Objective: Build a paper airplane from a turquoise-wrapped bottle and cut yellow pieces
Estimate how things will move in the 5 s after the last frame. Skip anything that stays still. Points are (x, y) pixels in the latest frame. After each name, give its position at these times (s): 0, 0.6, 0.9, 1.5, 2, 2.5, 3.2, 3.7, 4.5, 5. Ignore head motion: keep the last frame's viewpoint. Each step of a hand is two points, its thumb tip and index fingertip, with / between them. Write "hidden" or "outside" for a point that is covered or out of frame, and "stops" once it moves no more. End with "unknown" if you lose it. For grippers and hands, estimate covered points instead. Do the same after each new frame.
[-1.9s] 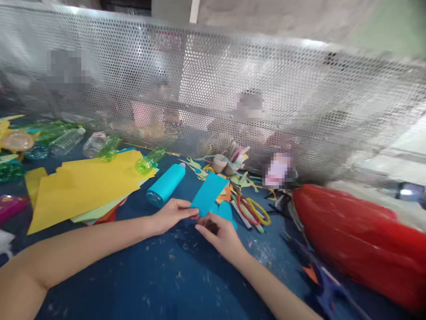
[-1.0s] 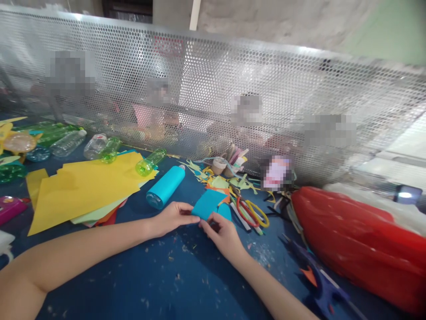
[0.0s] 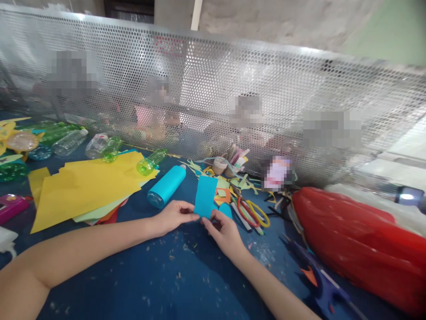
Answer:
turquoise paper strip: (206, 196) (202, 192) (201, 197) (202, 197) (202, 192) (201, 195) (198, 192) (195, 195) (197, 195) (211, 217)
left hand: (202, 217)/(199, 220) (199, 210)/(199, 203) (198, 210)/(201, 208) (200, 215)/(198, 208) (199, 212)/(200, 211) (200, 217)/(199, 213) (198, 213)/(201, 214) (202, 219)/(204, 214) (201, 215)/(204, 212) (200, 224)/(206, 209)
right hand: (202, 217)/(210, 226) (209, 210)/(206, 215) (209, 210)/(207, 215) (204, 215)/(210, 221) (208, 211)/(205, 216) (205, 213)/(206, 218) (208, 212)/(205, 216) (206, 213)/(205, 217) (209, 211)/(205, 217) (209, 214)/(207, 211)

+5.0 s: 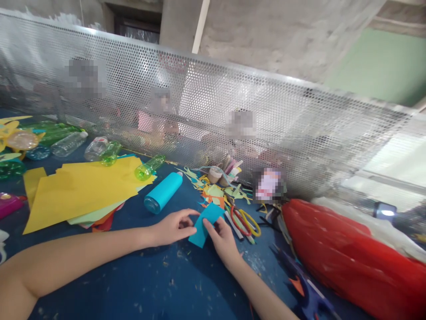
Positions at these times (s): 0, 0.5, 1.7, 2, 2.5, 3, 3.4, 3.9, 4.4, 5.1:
turquoise paper strip: (206, 224) (198, 233) (192, 233) (188, 243) (188, 240) (191, 199) (188, 191) (192, 202) (191, 205) (182, 211)
red and yellow scissors: (243, 221) (243, 221) (243, 221) (242, 217) (247, 222) (242, 212) (229, 227) (223, 230) (222, 231) (220, 232)
left hand: (196, 230)/(201, 216) (193, 217)/(193, 204) (197, 233)/(206, 211) (193, 234)/(204, 221) (191, 234)/(204, 222) (198, 192)/(207, 174) (190, 189)/(201, 170) (191, 205)/(209, 186) (190, 206)/(208, 188) (187, 207)/(206, 188)
right hand: (204, 220)/(202, 218) (204, 220)/(210, 237) (215, 209)/(218, 206) (238, 213)/(243, 209) (242, 218)/(250, 231) (243, 197)/(228, 210) (224, 214)/(226, 239) (216, 224)/(221, 245) (215, 222)/(219, 243) (214, 221)/(223, 245)

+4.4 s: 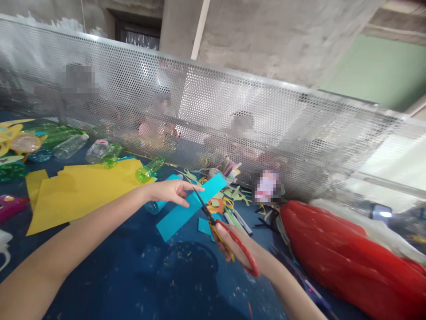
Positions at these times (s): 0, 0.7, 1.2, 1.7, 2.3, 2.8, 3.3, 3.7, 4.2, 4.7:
turquoise paper strip: (191, 206) (182, 212) (173, 219) (175, 226) (173, 243) (185, 228) (197, 213) (207, 217) stops
red and yellow scissors: (220, 231) (219, 231) (219, 231) (251, 230) (257, 237) stops
turquoise rectangular paper offcut: hidden hidden (200, 191) (205, 200) (221, 219) (235, 200) stops
left hand: (189, 208)/(207, 190) (187, 208)/(205, 190) (185, 208)/(201, 189) (188, 218)/(207, 197) (185, 239)/(210, 224) (195, 217)/(203, 208) (199, 199)/(195, 195) (209, 205)/(207, 211) (208, 222)/(212, 219) (206, 222)/(208, 222)
right hand: (214, 223)/(218, 244) (213, 222)/(221, 245) (210, 227)/(223, 245) (246, 224)/(250, 230) (225, 214)/(224, 218) (234, 207)/(233, 206) (210, 226)/(203, 211) (209, 216)/(216, 221) (212, 213)/(217, 210) (213, 213)/(217, 218)

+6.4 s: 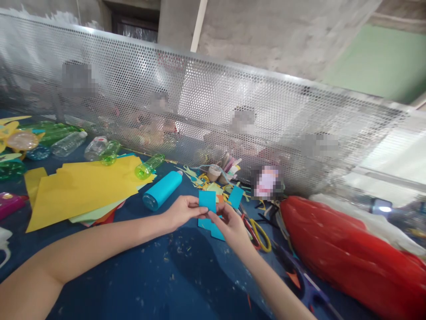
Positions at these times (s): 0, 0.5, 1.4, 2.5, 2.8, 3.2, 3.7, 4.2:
turquoise paper strip: (207, 201) (207, 201) (201, 207) (195, 204) (194, 204) (195, 203) (202, 213) (196, 184)
red and yellow scissors: (255, 231) (255, 231) (255, 231) (254, 223) (277, 236) (237, 207) (225, 210) (222, 217)
left hand: (212, 209)/(212, 208) (211, 212)/(211, 208) (203, 210)/(201, 197) (198, 209)/(195, 189) (198, 207)/(198, 194) (198, 206)/(197, 196) (208, 211)/(207, 205) (198, 181)/(195, 176)
right hand: (209, 211)/(214, 214) (210, 210)/(214, 215) (213, 212)/(212, 218) (248, 217)/(256, 229) (264, 221)/(281, 235) (226, 202)/(224, 206) (210, 210)/(219, 210) (218, 208)/(214, 225)

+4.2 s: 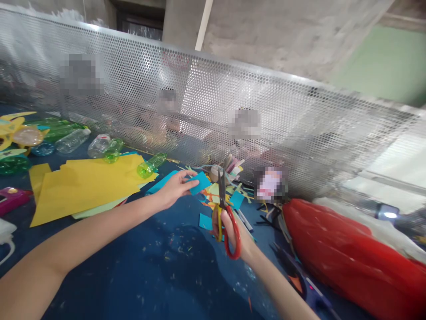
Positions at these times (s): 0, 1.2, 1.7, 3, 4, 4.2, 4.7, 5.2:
turquoise paper strip: (198, 184) (201, 188) (201, 189) (192, 196) (197, 229) (197, 241) (182, 220) (182, 214)
red and yellow scissors: (224, 218) (220, 226) (220, 226) (240, 218) (250, 223) stops
small turquoise paper square: hidden hidden hidden hidden (189, 228) (187, 239) (188, 216) (186, 214)
left hand: (201, 181)/(197, 176) (204, 186)/(200, 182) (205, 188)/(200, 184) (196, 193)/(195, 191) (196, 223)/(198, 217) (194, 232)/(199, 227) (183, 213)/(185, 212) (185, 207)/(186, 202)
right hand: (221, 209)/(216, 226) (211, 218)/(215, 232) (210, 218)/(215, 232) (234, 210)/(242, 220) (209, 216)/(206, 202) (216, 209)/(222, 196) (208, 219)/(204, 214) (195, 231)/(192, 219)

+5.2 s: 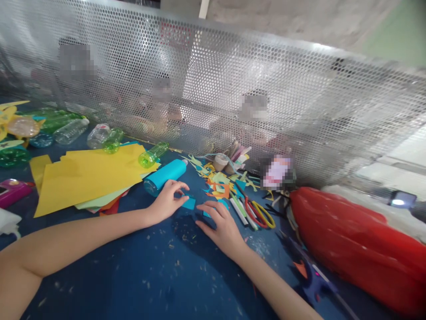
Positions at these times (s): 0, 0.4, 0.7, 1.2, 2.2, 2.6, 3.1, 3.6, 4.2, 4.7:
turquoise paper strip: (186, 204) (194, 212) (193, 211) (196, 221) (190, 221) (190, 222) (193, 220) stops
left hand: (188, 197)/(189, 191) (194, 204)/(195, 199) (195, 198)/(194, 196) (196, 209)/(197, 206) (187, 225)/(192, 222) (187, 224)/(191, 221) (188, 221)/(190, 226) stops
right hand: (199, 220)/(196, 208) (201, 217)/(195, 209) (204, 216)/(198, 215) (206, 221)/(199, 222) (196, 227)/(196, 229) (198, 225)/(194, 226) (200, 224)/(194, 227) (199, 226)/(194, 227) (199, 226)/(197, 230) (200, 224)/(198, 229)

